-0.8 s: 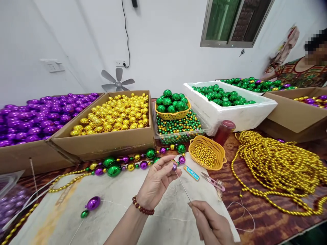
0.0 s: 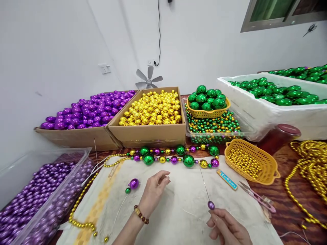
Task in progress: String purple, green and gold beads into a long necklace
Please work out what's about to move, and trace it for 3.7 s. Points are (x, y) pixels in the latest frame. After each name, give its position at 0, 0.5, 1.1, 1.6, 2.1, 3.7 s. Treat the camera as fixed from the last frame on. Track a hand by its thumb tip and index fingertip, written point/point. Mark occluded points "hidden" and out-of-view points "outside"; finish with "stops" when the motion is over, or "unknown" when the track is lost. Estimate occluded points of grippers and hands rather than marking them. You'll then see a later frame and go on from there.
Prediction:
small purple bead: hidden hidden hidden (270, 187) (254, 179) (218, 220)
large green bead: hidden hidden hidden (241, 169) (241, 203) (201, 158)
left hand: (170, 178)/(172, 174) (195, 156)/(198, 152) (235, 99)/(226, 91) (232, 163)/(239, 157) (230, 200)/(234, 188) (196, 159)/(194, 146)

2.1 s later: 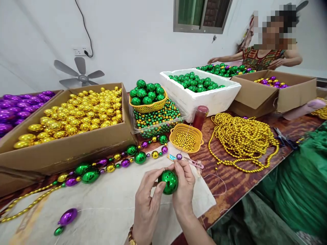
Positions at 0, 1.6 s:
small purple bead: (179, 157) (157, 205)
large green bead: (168, 182) (124, 159)
left hand: (161, 183)/(163, 171) (117, 163)/(118, 149)
right hand: (177, 163)/(175, 165) (162, 213)/(158, 214)

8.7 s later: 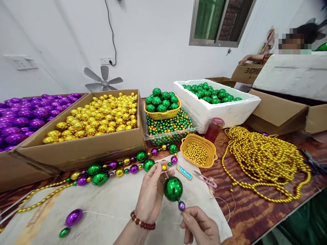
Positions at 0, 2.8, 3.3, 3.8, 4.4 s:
small purple bead: (182, 206) hidden hidden (65, 240) (65, 240)
large green bead: (173, 189) (97, 212) (105, 213) (84, 223) (84, 223)
small gold bead: (165, 167) (105, 209) (109, 209) (103, 213) (103, 213)
long threaded needle: (174, 190) hidden hidden hidden (170, 209)
left hand: (163, 165)/(167, 162) (108, 207)/(111, 208) (112, 208)/(114, 207) (145, 217)/(152, 202) (160, 200)/(164, 203)

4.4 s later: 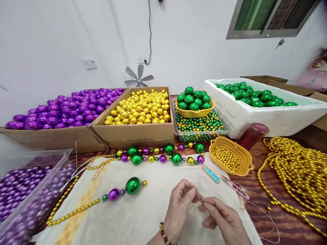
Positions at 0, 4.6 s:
large purple bead: (113, 195) (106, 198)
long threaded needle: (200, 199) (173, 201)
left hand: (195, 187)/(197, 192) (113, 207)/(118, 194)
right hand: (208, 201)/(204, 206) (183, 222)/(182, 222)

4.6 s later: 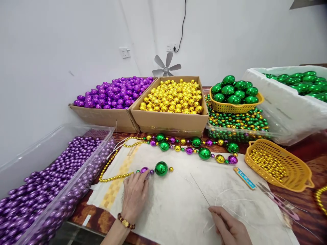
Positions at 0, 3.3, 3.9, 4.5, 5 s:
large green bead: (161, 169) (161, 169) (161, 169) (178, 163) hidden
long threaded needle: (201, 191) hidden (263, 188) (232, 191) (232, 191)
left hand: (147, 179)/(150, 170) (232, 209)/(233, 192) (179, 232)/(177, 238) (150, 171)/(151, 167) (147, 170)/(148, 172)

